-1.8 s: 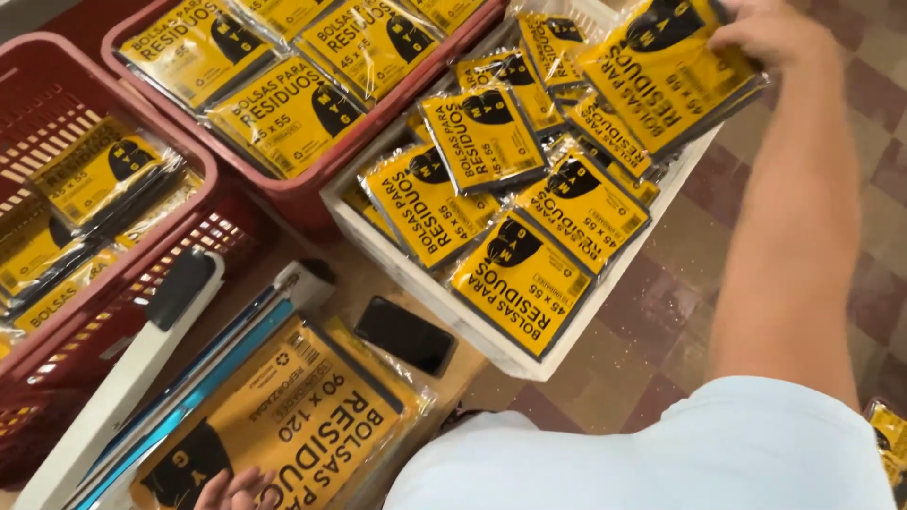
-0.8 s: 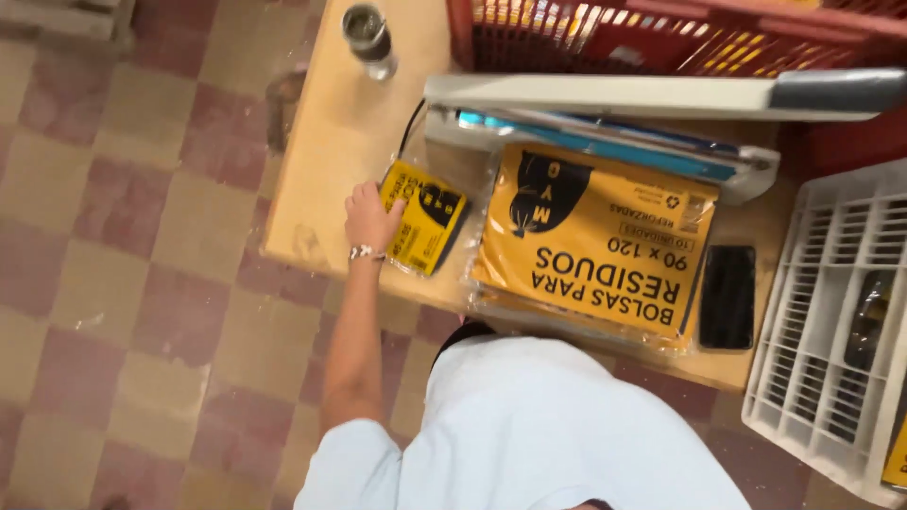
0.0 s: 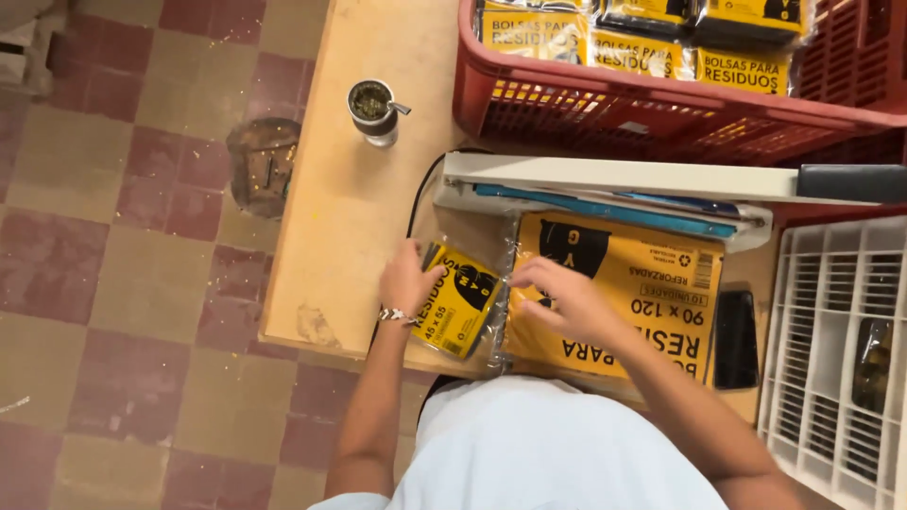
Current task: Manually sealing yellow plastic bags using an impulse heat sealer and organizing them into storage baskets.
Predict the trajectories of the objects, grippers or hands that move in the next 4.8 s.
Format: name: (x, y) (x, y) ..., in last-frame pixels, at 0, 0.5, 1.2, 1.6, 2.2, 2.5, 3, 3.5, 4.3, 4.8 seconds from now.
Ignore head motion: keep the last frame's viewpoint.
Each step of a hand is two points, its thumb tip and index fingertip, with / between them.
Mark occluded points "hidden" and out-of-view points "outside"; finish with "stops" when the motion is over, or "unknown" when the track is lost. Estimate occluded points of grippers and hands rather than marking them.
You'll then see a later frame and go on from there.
white impulse heat sealer: (631, 191) (631, 191) (631, 191) (631, 191) (631, 191) (631, 191) (631, 191) (631, 191) (644, 175) (611, 188)
small yellow bag pack: (456, 300) (514, 310) (628, 325) (610, 324) (564, 245) (548, 242) (545, 242) (563, 244) (559, 237) (551, 242)
small yellow bag pack: hidden hidden hidden hidden (644, 257) (657, 255) (676, 253) (668, 257) stops
left hand: (445, 268)/(426, 253) (495, 323)/(487, 316) (591, 264)/(576, 266) (575, 289)/(552, 290) (529, 209)/(522, 205) (518, 200)/(511, 195) (515, 198)/(504, 195) (554, 216)/(541, 208) (655, 277)/(661, 227) (678, 298)/(675, 253)
right hand: (522, 300)/(514, 285) (548, 321)/(560, 255) (671, 275)/(666, 278) (660, 279)/(652, 270) (715, 225)/(717, 215) (736, 216)/(746, 202) (619, 275)/(640, 226) (607, 272)/(623, 225) (725, 150)/(745, 155) (700, 172)/(704, 173)

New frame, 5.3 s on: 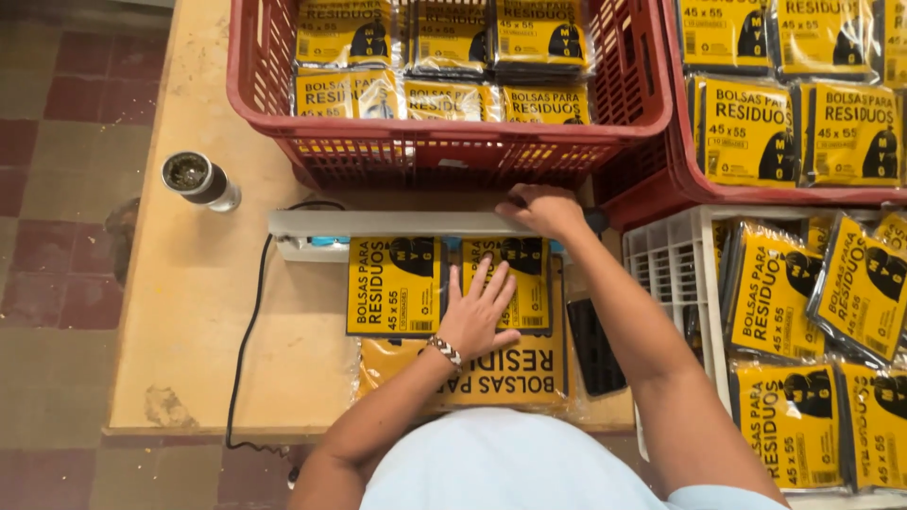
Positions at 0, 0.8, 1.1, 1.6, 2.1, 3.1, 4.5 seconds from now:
small yellow bag pack: (394, 285) (400, 283) (398, 280) (397, 279) (396, 283) (421, 315) outside
left hand: (523, 336)/(514, 280) (375, 279)/(349, 269) (375, 277)/(359, 268) (373, 279)/(360, 269) (368, 283)/(359, 272) (386, 319)/(390, 295) (480, 361)/(478, 343)
right hand: (498, 208)/(511, 200) (494, 206)/(513, 193) (491, 207)/(512, 194) (490, 208)/(512, 197) (498, 211)/(512, 197) (491, 299)/(485, 295) outside

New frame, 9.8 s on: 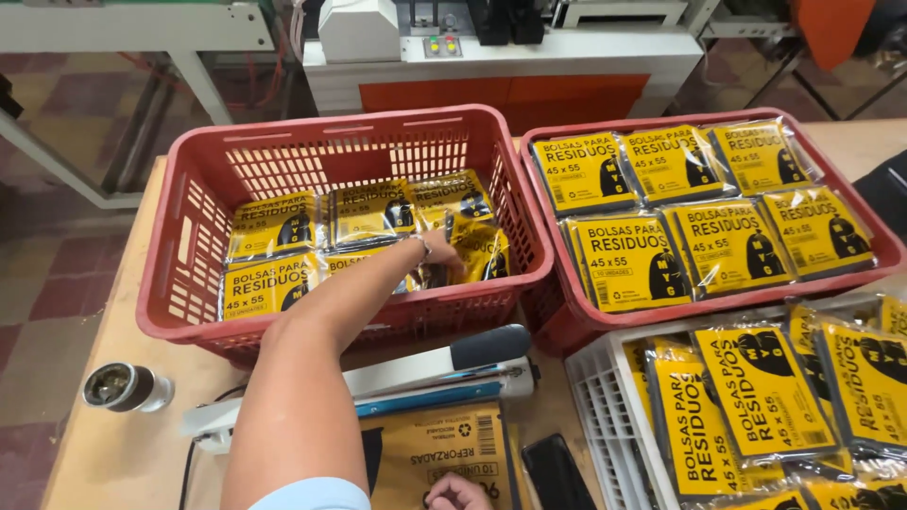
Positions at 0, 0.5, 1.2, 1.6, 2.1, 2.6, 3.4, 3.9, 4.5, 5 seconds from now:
white impulse heat sealer: (376, 385) (376, 385) (376, 385) (376, 385) (376, 385) (376, 385) (376, 385) (376, 385) (341, 394) (343, 387)
stack of small yellow bag packs: (478, 252) (467, 232) (197, 428) outside outside outside stops
small yellow bag pack: hidden hidden hidden hidden hidden outside (372, 481) (381, 444) (376, 443) (363, 450)
left hand: (467, 270)/(446, 240) (452, 242)/(437, 214) (178, 508)/(141, 476) outside outside outside (323, 431)/(329, 432) (329, 406)/(326, 410) (322, 418)/(315, 422) (323, 436)/(309, 430)
right hand: (431, 488)/(428, 499) (429, 494)/(424, 500) outside/(346, 450) outside outside/(250, 482) outside/(241, 481) (410, 418)/(411, 414) (416, 387)/(425, 381) (384, 357)/(412, 353) (387, 358)/(416, 351)

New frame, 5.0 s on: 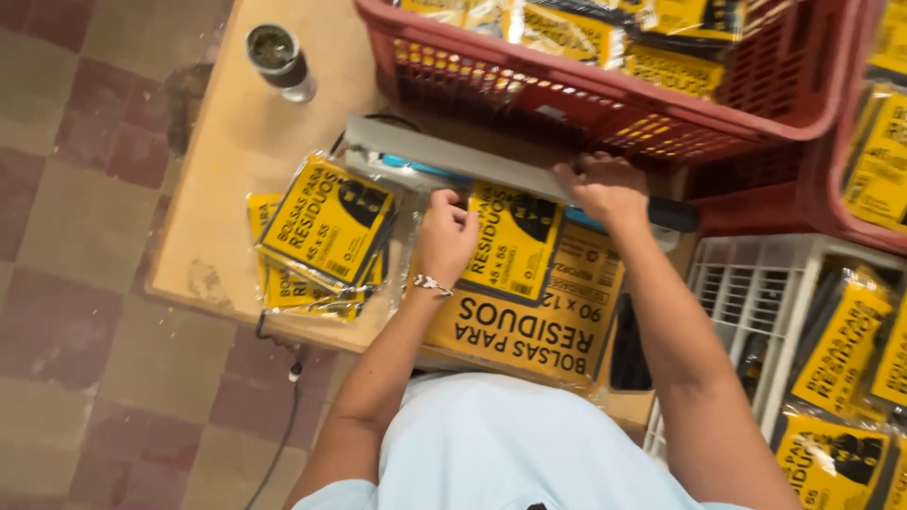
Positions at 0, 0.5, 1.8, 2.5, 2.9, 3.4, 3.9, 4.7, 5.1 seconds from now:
white impulse heat sealer: (510, 177) (515, 182) (526, 182) (539, 173) stops
small yellow bag pack: (507, 244) (510, 240) (510, 250) (605, 373) (882, 460) hidden hidden hidden hidden
small yellow bag pack: (329, 220) (329, 220) (329, 220) (329, 220) (329, 220) (329, 220) (350, 211) (356, 233) (473, 299)
left hand: (476, 215)/(461, 203) (485, 233)/(467, 216) (485, 237)/(474, 223) (527, 322)/(537, 320) (531, 340)/(537, 339) (359, 242)/(349, 235) (323, 159)/(311, 159) (322, 245)/(319, 239) (445, 245)/(443, 245)
right hand: (558, 167)/(577, 174) (560, 169)/(577, 175) (564, 168)/(587, 156) (655, 357)/(633, 352) outside unknown

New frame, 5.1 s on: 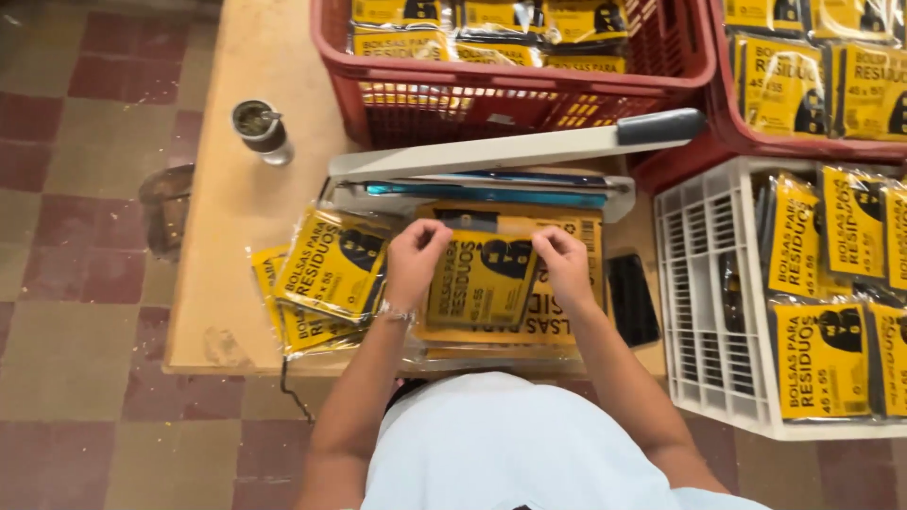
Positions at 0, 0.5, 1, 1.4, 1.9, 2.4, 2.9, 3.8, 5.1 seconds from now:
white impulse heat sealer: (499, 163) (499, 163) (499, 163) (504, 158) (485, 175) (486, 175) (489, 173) (538, 159) (538, 159)
small yellow bag pack: (482, 279) (496, 243) (489, 229) (489, 229) (491, 230) (491, 227) (491, 228) (544, 283) hidden
left hand: (447, 232)/(445, 233) (451, 206)/(450, 209) (443, 196)/(442, 203) (440, 195)/(439, 201) (463, 210)/(446, 210) (471, 234)/(450, 227) (465, 241)/(444, 230) (506, 264)/(502, 249) (447, 282)/(445, 281)
right hand: (531, 236)/(526, 240) (543, 197)/(540, 190) (526, 189)/(536, 183) (527, 127)/(550, 135) (514, 155)/(527, 152) (507, 161)/(529, 162) (509, 161)/(528, 161) (566, 274)/(567, 254) (649, 338)/(643, 313)

